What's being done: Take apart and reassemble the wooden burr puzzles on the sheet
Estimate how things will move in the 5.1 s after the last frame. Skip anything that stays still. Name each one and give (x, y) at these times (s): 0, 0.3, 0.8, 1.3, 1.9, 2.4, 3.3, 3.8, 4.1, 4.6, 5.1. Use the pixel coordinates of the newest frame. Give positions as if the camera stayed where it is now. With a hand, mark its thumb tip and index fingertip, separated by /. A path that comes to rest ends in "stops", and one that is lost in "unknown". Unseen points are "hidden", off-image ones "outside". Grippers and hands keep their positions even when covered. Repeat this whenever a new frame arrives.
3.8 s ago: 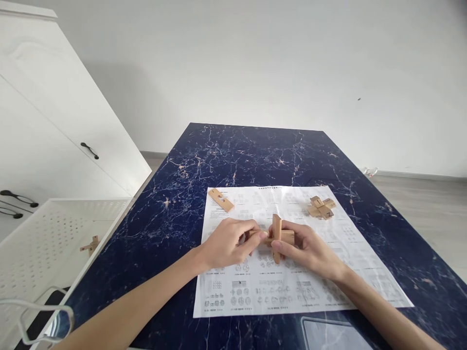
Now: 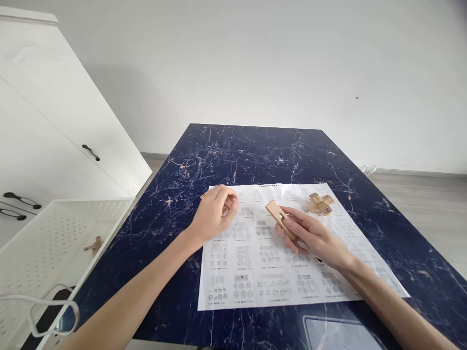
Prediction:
flat wooden piece with closed slot, marked 2: (282, 218) (267, 229) (258, 213) (258, 216) (239, 201) (236, 195) (221, 192) (218, 191) stops
flat wooden piece with wide notch, marked 3: (207, 197) (212, 200) (212, 200) (212, 200) (212, 200) (212, 200) (216, 204) (213, 203) (203, 201) stops
flat wooden piece with narrow notch, marked 1: (227, 203) (227, 203) (227, 203) (227, 203) (227, 203) (223, 201) (219, 198) (215, 198) (211, 194) stops
pale notched wooden block: (320, 203) (320, 203) (320, 203) (320, 203) (320, 203) (320, 203) (321, 203) (318, 201) (299, 205) (274, 233) (272, 221)
pale notched wooden block: (317, 200) (317, 200) (317, 200) (317, 200) (317, 200) (317, 200) (318, 199) (315, 198) (297, 203) (279, 239) (272, 228)
pale notched wooden block with number mark: (324, 202) (324, 202) (324, 202) (324, 202) (324, 202) (324, 202) (325, 204) (320, 205) (303, 209) (279, 228) (277, 222)
left hand: (237, 200)/(236, 202) (265, 228)/(249, 238) (250, 203)/(246, 214) (277, 241)/(262, 198) (256, 214)/(245, 178) (243, 198)/(240, 187) (231, 202)/(215, 182) (226, 196)/(215, 183) (244, 206)/(243, 195) (274, 241)/(265, 237) (265, 227)/(264, 222)
right hand: (284, 219)/(273, 217) (272, 238)/(265, 228) (276, 223)/(272, 238) (272, 225)/(274, 240) (268, 230)/(260, 224) (269, 231)/(264, 232) (313, 200)/(319, 186) (309, 200)/(308, 197) (308, 198)/(295, 196) (279, 234)/(265, 224) (285, 220)/(279, 223)

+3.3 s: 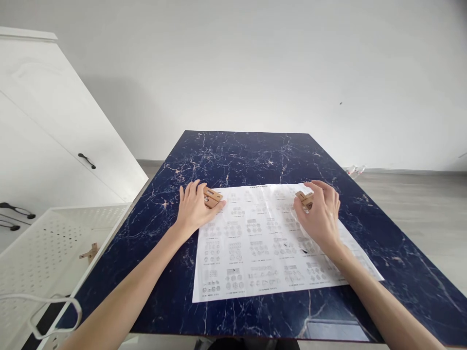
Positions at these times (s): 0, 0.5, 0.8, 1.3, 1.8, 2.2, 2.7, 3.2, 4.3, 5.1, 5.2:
flat wooden piece with wide notch, marked 3: (209, 204) (206, 204) (197, 200) stops
pale notched wooden block: (305, 200) (302, 199) (285, 203) (261, 228) (259, 217) (258, 219) (252, 218) (255, 231) (258, 236) (264, 228) (261, 228)
pale notched wooden block: (302, 197) (300, 197) (283, 201) (265, 233) (260, 224) (255, 218) (248, 222) (259, 233) (264, 238) (259, 221) (257, 220)
pale notched wooden block with number mark: (309, 201) (304, 202) (288, 206) (265, 224) (264, 218) (263, 213) (258, 218) (250, 231) (252, 237) (267, 222) (266, 222)
left hand: (224, 203)/(209, 185) (220, 198)/(209, 186) (235, 205)/(234, 196) (261, 235)/(254, 233) (253, 223)/(253, 219) (260, 232)/(251, 205) (258, 236)/(254, 205) (261, 247)/(259, 216) (264, 248)/(263, 222) (275, 259)/(259, 205) (273, 250)/(259, 209)
right hand: (298, 199)/(303, 185) (294, 198)/(295, 195) (292, 196)/(281, 195) (265, 229)/(253, 221) (271, 216)/(266, 220) (266, 219)/(266, 222) (264, 228)/(263, 217) (262, 229)/(263, 241) (264, 229)/(271, 246) (270, 216)/(270, 238) (269, 217)/(270, 240)

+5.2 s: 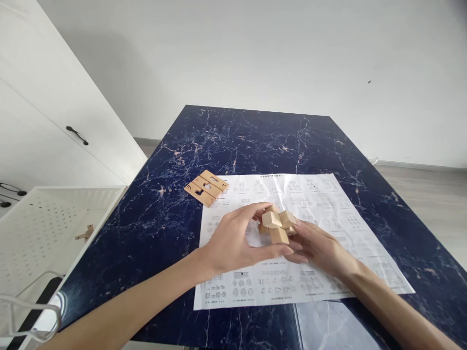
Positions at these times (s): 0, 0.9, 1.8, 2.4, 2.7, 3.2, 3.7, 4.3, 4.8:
pale notched wooden block: (278, 231) (274, 229) (276, 231) (273, 232) (273, 233) (241, 192) (220, 204) stops
pale notched wooden block: (272, 220) (281, 226) (283, 227) (282, 227) (279, 222) (285, 211) (284, 207) (278, 221) (265, 202)
pale notched wooden block with number mark: (284, 223) (269, 227) (267, 229) (267, 230) (268, 229) (278, 215) (277, 213) (270, 213) (278, 218)
left hand: (294, 260)/(275, 205) (291, 258)/(276, 212) (291, 262)/(276, 218) (289, 262)/(273, 221) (289, 260)/(274, 219) (254, 204)/(238, 184) (256, 209)/(257, 200) (276, 233)/(257, 245) (265, 205)/(246, 232)
right hand: (290, 218)/(287, 244) (278, 237)/(281, 242) (278, 234)/(284, 246) (276, 235)/(281, 247) (275, 238)/(277, 243) (280, 225)/(283, 235) (281, 223)/(283, 235) (276, 225)/(291, 239) (274, 219)/(283, 231)

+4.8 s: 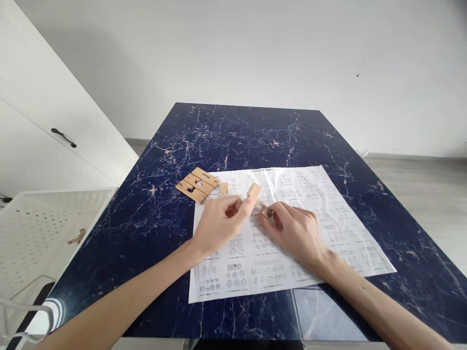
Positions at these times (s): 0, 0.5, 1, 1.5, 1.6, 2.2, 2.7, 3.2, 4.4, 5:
pale notched wooden block: (252, 195) (245, 195) (243, 197) (221, 190) stops
pale notched wooden block with number mark: (267, 211) (251, 210) (238, 211) (216, 196) stops
left hand: (253, 199)/(236, 226) (249, 204)/(235, 206) (246, 209)/(250, 202) (241, 210)/(253, 213) (252, 229)/(259, 235) (253, 234)/(257, 242) (254, 232)/(257, 241) (254, 232)/(256, 240) (250, 226)/(252, 236) (199, 165)/(202, 163)
right hand: (264, 213)/(273, 224) (257, 221)/(255, 211) (270, 210)/(260, 206) (269, 212)/(260, 213) (270, 214)/(260, 216) (271, 222)/(258, 224) stops

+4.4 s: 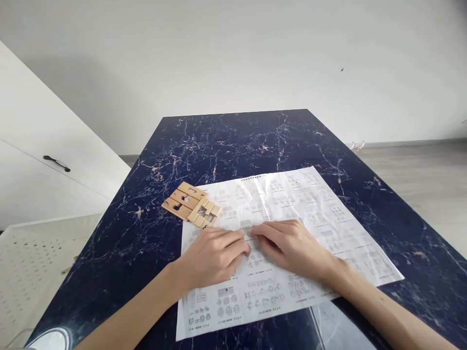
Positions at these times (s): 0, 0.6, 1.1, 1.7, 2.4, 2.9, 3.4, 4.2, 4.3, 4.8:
flat wooden piece with closed slot, marked 2: (192, 192) (192, 192) (198, 194) (187, 191) (185, 193) (163, 189) (225, 226) (233, 213) (243, 222) (235, 216)
flat wooden piece with wide notch, marked 3: (176, 208) (176, 208) hidden hidden hidden (163, 219) (201, 255) (230, 250) (239, 260) (248, 254)
flat wooden piece with narrow notch, marked 1: (185, 199) (185, 199) (193, 203) hidden hidden (157, 205) (196, 262) (212, 268) (213, 269) (223, 273)
left hand: (240, 246)/(245, 257) (182, 185)/(186, 182) (192, 192)/(197, 188) (188, 190)/(182, 196) (181, 188)/(175, 205) (168, 176)/(170, 205) (228, 214)/(246, 231) (229, 213)/(233, 225) (240, 222)/(243, 229) (234, 218)/(237, 207)
right hand: (262, 236)/(251, 239) (263, 238)/(250, 241) (263, 237)/(251, 240) (262, 236)/(250, 239) (262, 236)/(250, 239) (261, 237)/(251, 239) (260, 235)/(253, 240) (247, 266)/(247, 257) (245, 266)/(254, 268) (253, 226)/(254, 240)

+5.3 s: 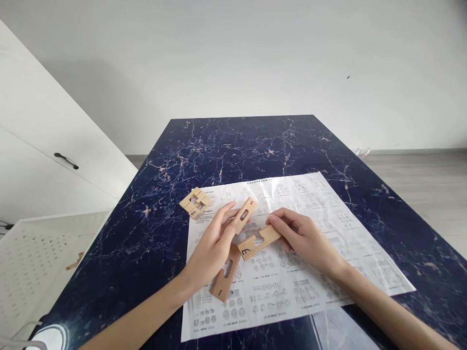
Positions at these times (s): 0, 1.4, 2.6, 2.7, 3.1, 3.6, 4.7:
flat wooden piece with closed slot, marked 2: (244, 216) (240, 205) (247, 210) (247, 211) (250, 214) (258, 220) (264, 226)
flat wooden piece with wide notch, marked 3: (259, 240) (260, 221) (266, 225) (265, 225) (267, 229) (258, 218) (258, 217)
left hand: (238, 218)/(239, 202) (232, 212)/(230, 227) (240, 224)/(245, 216) (242, 226)/(245, 219) (242, 230)/(245, 228) (247, 233)/(251, 230) (253, 241)/(256, 237)
right hand: (269, 216)/(270, 232) (263, 226)/(265, 227) (268, 227)/(271, 231) (268, 226)/(270, 230) (269, 228)/(272, 234) (262, 232)/(262, 229) (264, 234)/(262, 237)

